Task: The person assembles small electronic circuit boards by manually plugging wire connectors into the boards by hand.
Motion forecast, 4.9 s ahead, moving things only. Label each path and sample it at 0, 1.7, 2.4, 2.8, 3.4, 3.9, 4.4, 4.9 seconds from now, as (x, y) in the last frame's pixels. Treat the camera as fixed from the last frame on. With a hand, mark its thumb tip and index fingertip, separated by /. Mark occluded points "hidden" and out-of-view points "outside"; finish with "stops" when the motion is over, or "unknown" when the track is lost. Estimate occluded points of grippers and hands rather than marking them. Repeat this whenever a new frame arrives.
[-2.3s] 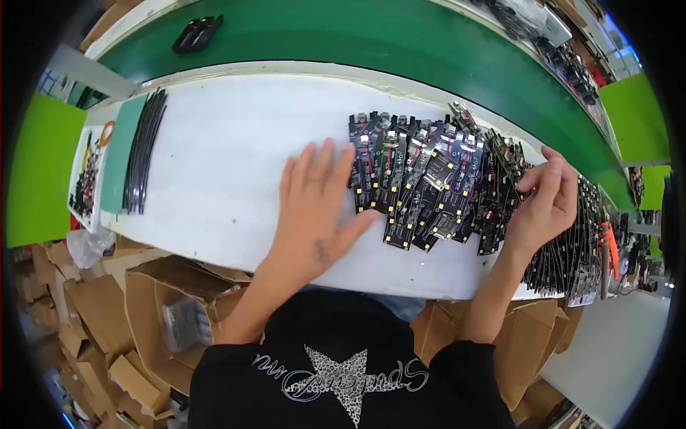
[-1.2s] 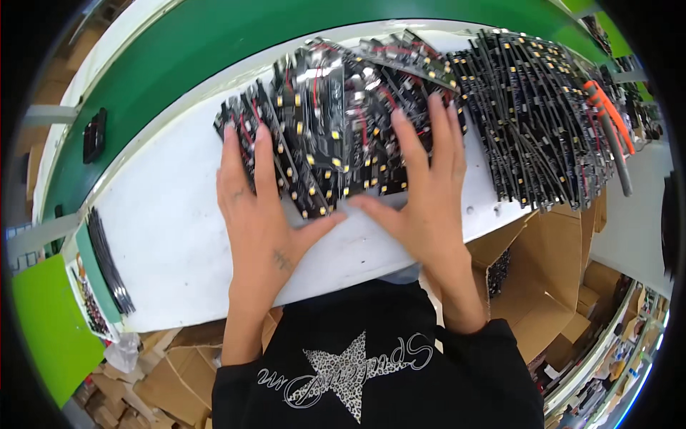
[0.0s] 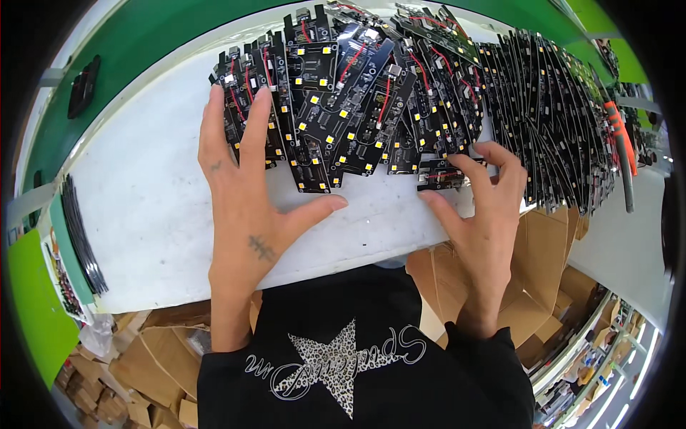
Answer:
black LED circuit board: (441, 175) (274, 249) (275, 239) (277, 233) (274, 239) (271, 236) (276, 235) (264, 239)
small connector with red and black wires: hidden (298, 249) (300, 237) (300, 229) (296, 234) (295, 230) (301, 230) (281, 232)
left hand: (331, 197)/(265, 88) (278, 252)/(260, 205) (274, 254)/(277, 205) (274, 248)/(274, 198) (270, 256)/(270, 201) (272, 254)/(268, 201) (275, 253)/(272, 199) (262, 257)/(257, 198)
right hand: (436, 190)/(458, 154) (379, 213)/(382, 205) (424, 250)/(423, 235) (394, 224)/(389, 215) (469, 264)/(472, 262) (388, 249)/(384, 238) (439, 260)/(441, 256) (497, 255)/(479, 257)

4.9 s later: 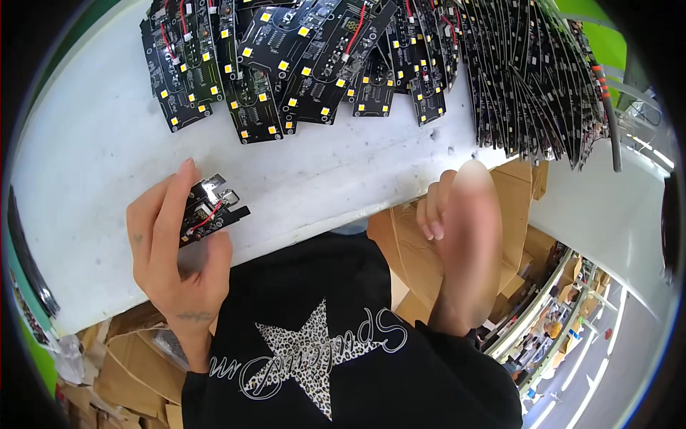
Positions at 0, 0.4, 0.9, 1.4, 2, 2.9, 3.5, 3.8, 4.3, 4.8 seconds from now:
black LED circuit board: (200, 216) (201, 214) (218, 214) (243, 228) (235, 246) (39, 156) (79, 85) (66, 90) (68, 85) (68, 85)
black LED circuit board: hidden hidden hidden hidden hidden hidden hidden hidden (153, 46) (61, 110)
small connector with red and black wires: (220, 204) (221, 204) (262, 204) (267, 231) (277, 267) (281, 190) (203, 238) (178, 226) (173, 220) (178, 219)
small connector with red and black wires: hidden hidden hidden hidden hidden hidden hidden hidden (168, 20) (89, 72)
left hand: (201, 238)/(187, 165) (204, 238)/(190, 166) (229, 228)/(247, 169) (270, 247)/(276, 201) (283, 272)/(266, 221) (79, 157)/(58, 99) (102, 93)/(94, 53) (113, 79)/(93, 42) (161, 92)/(146, 26) (72, 149)/(63, 81)
right hand: (483, 212)/(459, 215) (448, 235)/(444, 230) (326, 223)/(316, 191) (291, 234)/(301, 225) (302, 263)/(305, 251) (304, 189)/(294, 178) (236, 231)/(217, 223) (217, 230)/(190, 214) (210, 237)/(192, 218) (226, 211)/(209, 175)

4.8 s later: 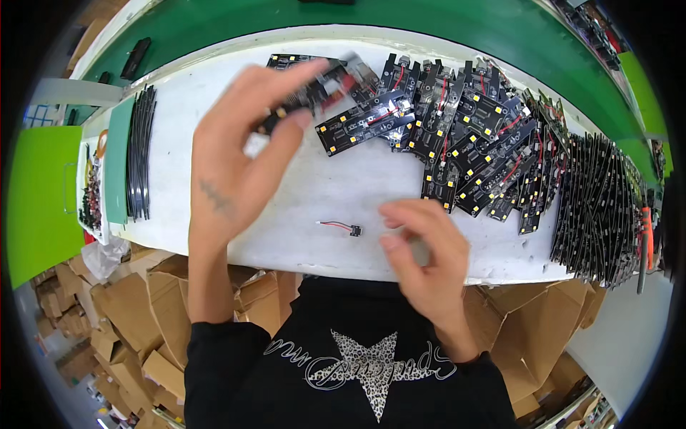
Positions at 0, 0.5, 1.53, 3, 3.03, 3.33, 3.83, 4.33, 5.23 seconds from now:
black LED circuit board: (316, 94) (374, 238) (336, 243) (275, 93) stops
black LED circuit board: (364, 121) (364, 121) (364, 121) (367, 234) (369, 238) (361, 246) (360, 258) (279, 207) (269, 124)
black LED circuit board: hidden hidden hidden (386, 99) (386, 99) (386, 99) (386, 99) (386, 99) (389, 85)
small connector with red and black wires: (343, 84) (401, 247) (403, 262) hidden hidden hidden hidden hidden hidden
small connector with red and black wires: (389, 114) (389, 114) (389, 114) (394, 250) (394, 255) (379, 261) (374, 274) (382, 238) (341, 239)
left hand: (293, 124)/(318, 70) (350, 259)/(393, 214) (337, 263)/(353, 208) (324, 248)/(381, 212) (326, 250)/(384, 217) (341, 265)/(389, 226) (354, 280)/(387, 240) (287, 231)/(289, 173) (376, 106)/(378, 61)
right hand: (381, 240)/(386, 211) (405, 260)/(413, 247) (411, 278)/(408, 266) (409, 256)/(408, 240) (409, 259)/(408, 243) (388, 264)/(396, 249) (385, 275)/(402, 273) (395, 246)/(395, 233) (367, 249)/(369, 234)

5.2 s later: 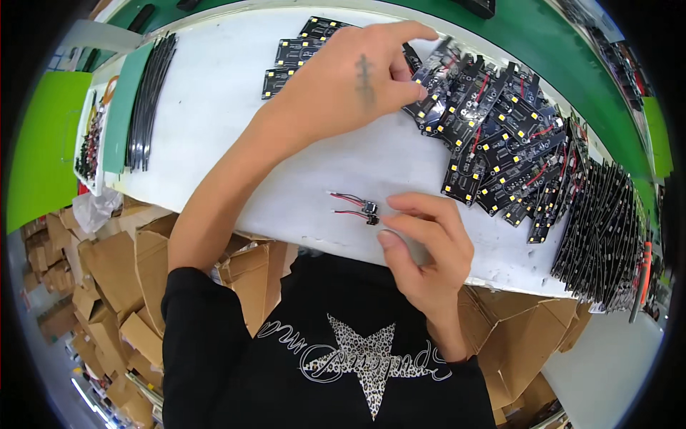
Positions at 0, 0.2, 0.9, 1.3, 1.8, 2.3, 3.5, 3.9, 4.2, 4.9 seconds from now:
black LED circuit board: (434, 73) (393, 95) (364, 217) (348, 249) (286, 145) (294, 135) stops
black LED circuit board: hidden hidden hidden hidden hidden hidden (403, 222) (394, 233) (382, 243) (273, 134)
small connector with red and black wires: hidden (423, 88) (390, 197) (366, 263) (354, 229) (348, 231) hidden hidden hidden hidden
small connector with red and black wires: hidden hidden hidden hidden hidden hidden hidden hidden (395, 273) (341, 228)
left hand: (417, 90)/(426, 49) (354, 90)/(375, 67) (367, 259)/(399, 197) (360, 281)/(379, 230) (300, 169)/(310, 115) (449, 138)/(449, 65) (372, 244)/(433, 215) (375, 259)/(430, 228) (372, 281)/(419, 247) (280, 160)/(294, 101)
right hand: (381, 232)/(389, 215) (407, 226)/(415, 211) (392, 245)/(402, 244) (374, 267)/(383, 262) (375, 241)/(377, 228) (370, 246)/(373, 228) (416, 248)/(428, 235) (409, 257)/(421, 251) (398, 275)/(411, 273) (362, 249)/(360, 239)

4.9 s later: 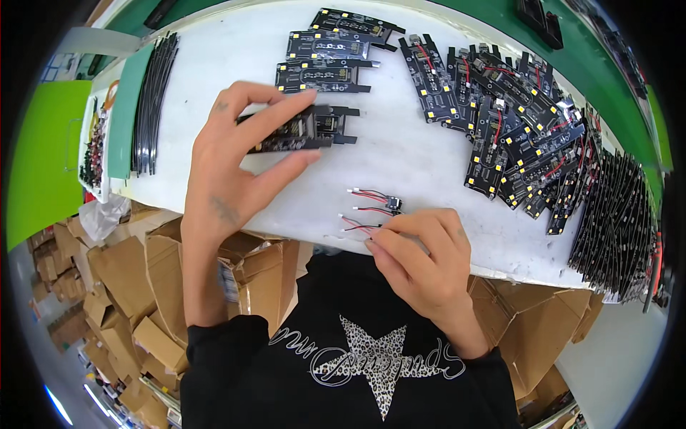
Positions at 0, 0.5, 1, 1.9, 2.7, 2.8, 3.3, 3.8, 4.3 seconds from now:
black LED circuit board: (287, 129) (330, 94) (327, 96) (322, 100) stops
black LED circuit board: (430, 77) (430, 77) (445, 81) (426, 195) (423, 226) (423, 226) (365, 213) (293, 104) (349, 39)
small connector with red and black wires: (422, 53) (422, 53) (434, 95) (449, 202) (446, 221) (446, 222) (444, 232) (364, 214) (370, 216)
left hand: (295, 156)/(308, 94) (365, 124)/(378, 54) (430, 101)/(487, 49) (395, 212)/(467, 157) (390, 245)/(450, 221) (391, 248)/(451, 224) (348, 228)/(387, 184) (299, 130)/(319, 67) (350, 58)/(367, 6)
right hand: (382, 245)/(381, 236) (415, 230)/(426, 219) (415, 233)/(427, 225) (434, 218)/(445, 195) (439, 243)/(450, 240) (439, 245)/(449, 242) (447, 246)/(451, 228) (383, 233)/(387, 223) (390, 228)/(397, 214)

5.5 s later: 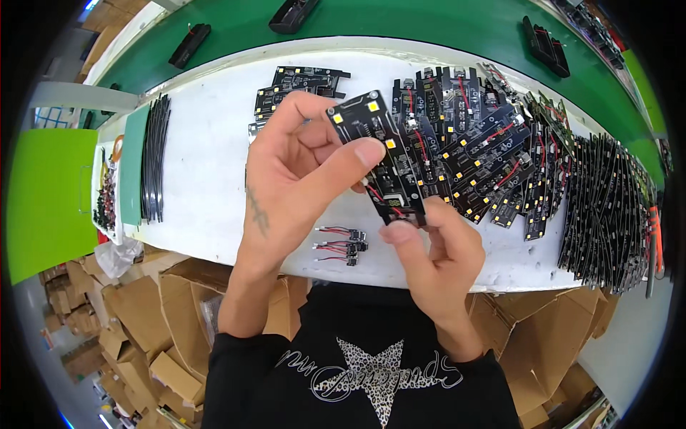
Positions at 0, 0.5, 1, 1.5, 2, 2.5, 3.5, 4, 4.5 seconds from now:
black LED circuit board: (378, 159) (391, 192) (386, 229) (396, 244) (337, 225) (253, 172) (277, 153) (292, 142) (292, 142)
black LED circuit board: hidden hidden hidden hidden hidden hidden (457, 71) (426, 192) (397, 220)
small connector with red and black wires: (394, 210) (421, 223) (422, 249) (416, 254) (411, 259) (342, 244) (346, 241) hidden hidden
left hand: (366, 151)/(349, 114) (338, 178)/(341, 138) (365, 239)/(409, 210) (374, 255)/(422, 237) (326, 240)/(354, 194) (270, 190)/(272, 136) (433, 48)/outside (424, 236)/(448, 133) (382, 237)/(441, 165)
right hand: (388, 231)/(396, 208) (421, 233)/(438, 220) (406, 256)/(423, 240) (410, 263)/(421, 257) (418, 267)/(422, 254) (360, 250)/(361, 236) (381, 251)/(390, 239) (396, 233)/(407, 225) (418, 251)/(427, 230)

